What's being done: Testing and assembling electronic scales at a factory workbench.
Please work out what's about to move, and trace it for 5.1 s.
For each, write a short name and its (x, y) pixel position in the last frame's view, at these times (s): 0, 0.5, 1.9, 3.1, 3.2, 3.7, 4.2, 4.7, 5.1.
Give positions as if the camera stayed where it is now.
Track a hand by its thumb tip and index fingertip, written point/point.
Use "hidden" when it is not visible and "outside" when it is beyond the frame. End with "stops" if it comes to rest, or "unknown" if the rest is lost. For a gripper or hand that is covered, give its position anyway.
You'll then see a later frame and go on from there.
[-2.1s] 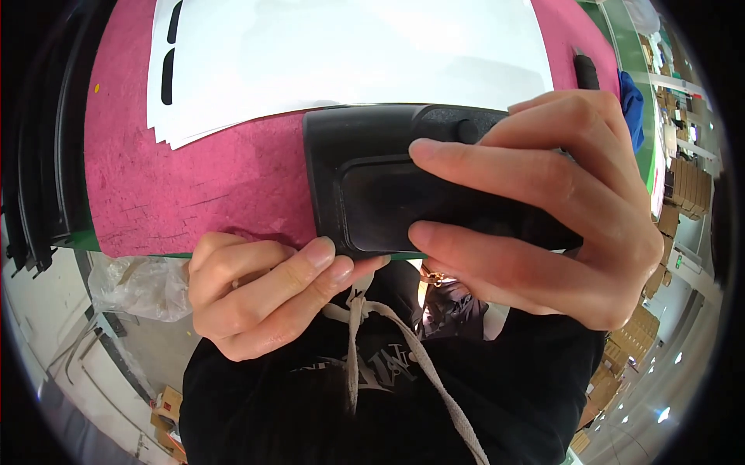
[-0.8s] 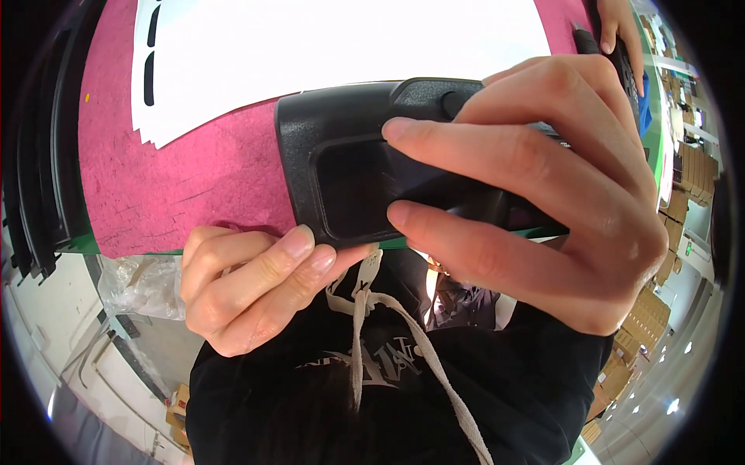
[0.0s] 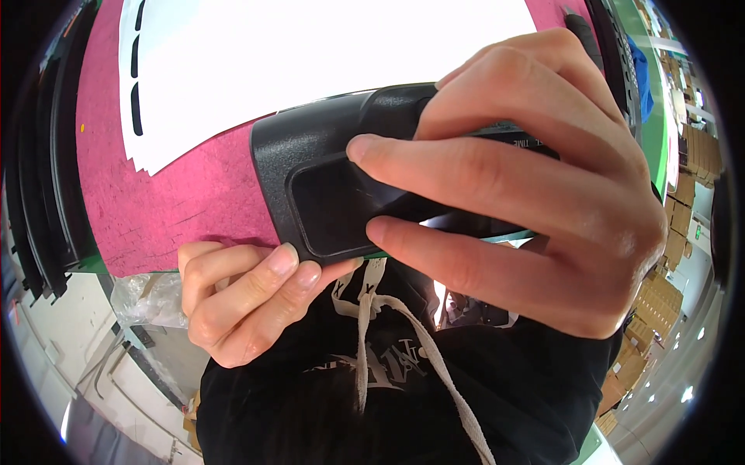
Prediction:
black display console with buttons: (448, 169) (443, 172) (461, 166) (473, 154) (460, 154) (499, 144) (497, 144) (516, 140) (487, 136)
dark display film with orange tab: (431, 207) (425, 212) (467, 198) (479, 182) (466, 183) (502, 167) (499, 159) (516, 151) (488, 151)
left hand: (343, 254)/(320, 270) (344, 254)/(311, 266) (320, 281)/(290, 263) (284, 259)/(246, 234) (282, 260)/(238, 236) (280, 256)/(226, 224) (261, 256)/(210, 220) (249, 242)/(198, 213) (254, 247)/(205, 216)
right hand: (431, 262)/(409, 238) (429, 255)/(409, 229) (585, 195)/(587, 175) (548, 217)/(547, 187) (526, 221)/(522, 187) (585, 170)/(589, 145) (583, 166)/(592, 142) (610, 197)/(623, 181) (571, 171)/(588, 153)

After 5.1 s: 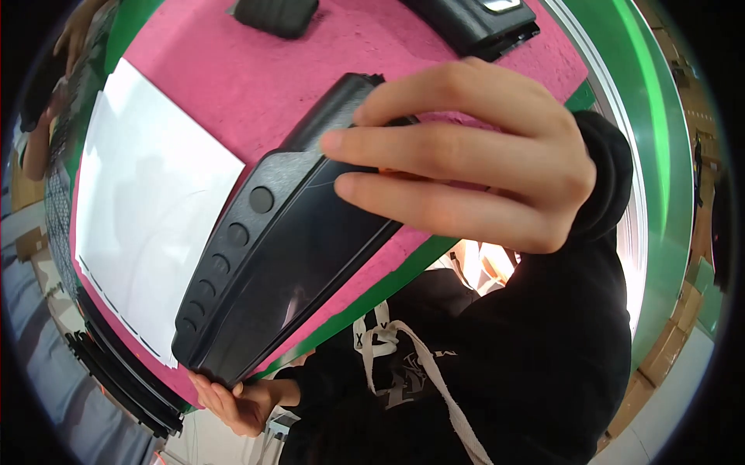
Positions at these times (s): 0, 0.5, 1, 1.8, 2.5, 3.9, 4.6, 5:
black display console with buttons: (285, 238) (267, 261) (255, 272) (261, 267) (237, 243) hidden hidden hidden
dark display film with orange tab: (297, 250) (283, 274) (269, 284) (273, 274) (232, 241) hidden hidden hidden
black display console with buttons: hidden hidden hidden hidden hidden (248, 361) (256, 313) (256, 306)
left hand: (229, 384)/(204, 379) (237, 358)/(220, 364) (238, 341)/(223, 349) (251, 332)/(231, 350) (197, 320)/(166, 323) (264, 345)/(195, 328) (258, 343)/(187, 325) (257, 344)/(186, 322)
right hand: (397, 182)/(354, 176) (393, 264)/(377, 166) (323, 301)/(295, 236) (366, 239)/(315, 224) (403, 138)/(353, 82) (316, 294)/(290, 252) (456, 188)/(434, 151) (364, 226)/(319, 205)

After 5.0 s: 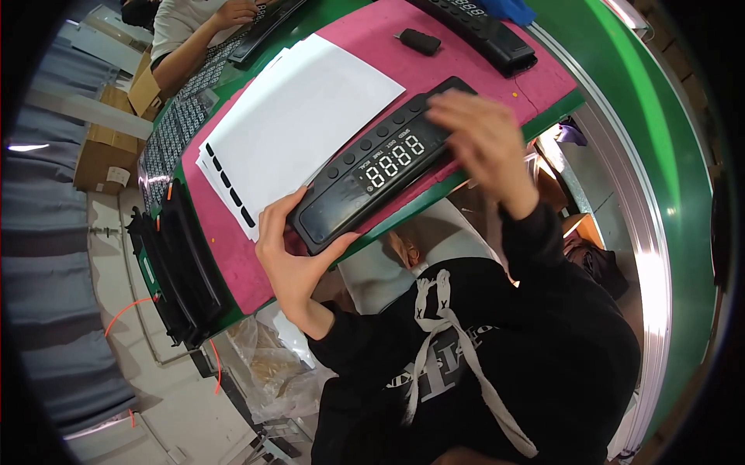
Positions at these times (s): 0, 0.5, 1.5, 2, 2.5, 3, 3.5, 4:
white backing sheet: (299, 121) (299, 121) (291, 121) (137, 383) (288, 351) (291, 341) (320, 407) hidden
left hand: (351, 235)/(303, 195) (343, 231)/(299, 193) (268, 186)/(229, 195) (192, 442)/(198, 449) outside (288, 440)/(288, 444) (228, 353)/(226, 352) (237, 218)/(236, 229)
right hand: (454, 135)/(437, 113) (312, 293)/(289, 252) (496, 133)/(491, 122) (501, 147)/(501, 134) (457, 367)/(457, 380) (426, 395)/(433, 392) (410, 385)/(439, 362) (276, 190)/(301, 167)

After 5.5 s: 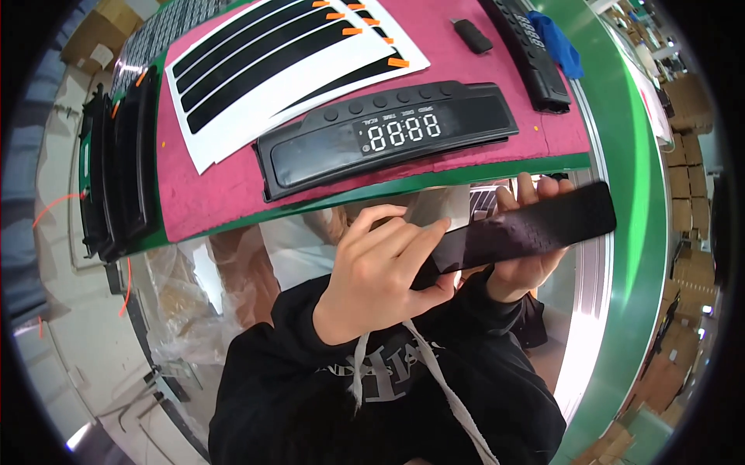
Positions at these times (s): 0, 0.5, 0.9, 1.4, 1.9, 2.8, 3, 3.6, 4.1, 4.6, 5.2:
black display console with buttons: (393, 136) (393, 136) (384, 153) (377, 159) (377, 163) (370, 166) (363, 164) (361, 165) (360, 153) (385, 164) (392, 148)
dark display film with orange tab: (518, 232) (605, 232) (389, 162) (381, 181) (382, 183) (378, 190) (376, 191) (372, 203) (374, 208) (399, 215) (396, 213)
left hand: (440, 269)/(449, 223) (389, 254)/(378, 207) (318, 217)/(282, 200) (322, 224)/(287, 212) (321, 232)/(287, 211) (323, 228)/(281, 208) (313, 224)/(280, 213) (322, 222)/(290, 189) (317, 230)/(290, 192) (299, 242)/(271, 202) (281, 237)/(251, 204)
right hand: (582, 233)/(564, 166) (650, 290)/(669, 226) (387, 191)/(354, 149) (345, 195)/(319, 159) (375, 191)/(340, 158) (315, 202)/(286, 171) (311, 198)/(285, 168) (300, 193)/(277, 164) (380, 188)/(358, 158) (512, 182)/(500, 156) (505, 182)/(491, 155)

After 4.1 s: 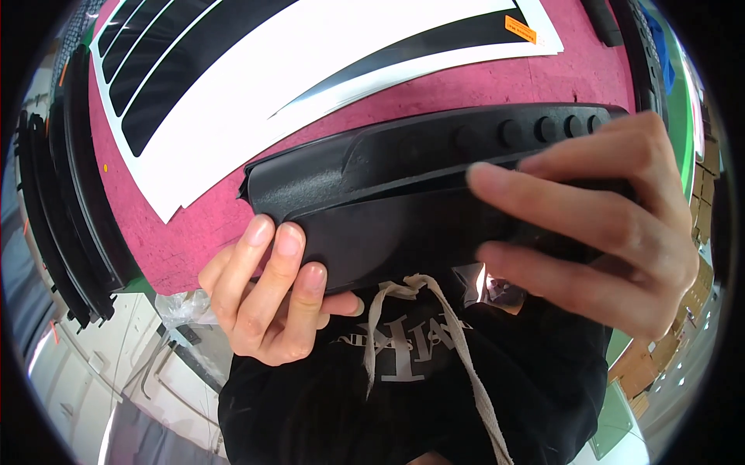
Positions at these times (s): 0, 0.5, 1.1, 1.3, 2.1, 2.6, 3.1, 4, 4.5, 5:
black display console with buttons: (436, 186) (472, 189) (505, 175) (509, 179) (508, 170) (556, 166) (560, 177) (504, 157) (502, 123) (488, 136)
dark display film with orange tab: (431, 232) (474, 229) (488, 215) (510, 213) (496, 196) (506, 181) (504, 183) (500, 170) (509, 145) (504, 180)
left hand: (362, 300)/(320, 259) (339, 318)/(291, 277) (313, 317)/(260, 280) (314, 321)/(255, 277) (303, 296)/(247, 252) (285, 292)/(230, 252) (277, 297)/(221, 255) (290, 251)/(255, 219) (295, 199)/(259, 193) (340, 212)/(277, 201)
right hand: (473, 289)/(458, 260) (602, 252)/(609, 230) (594, 243)/(598, 218) (656, 243)/(661, 232) (615, 231)/(625, 211) (587, 220)/(602, 189) (594, 219)/(611, 190) (545, 200)/(596, 162) (351, 222)/(386, 170) (566, 190)/(592, 165)

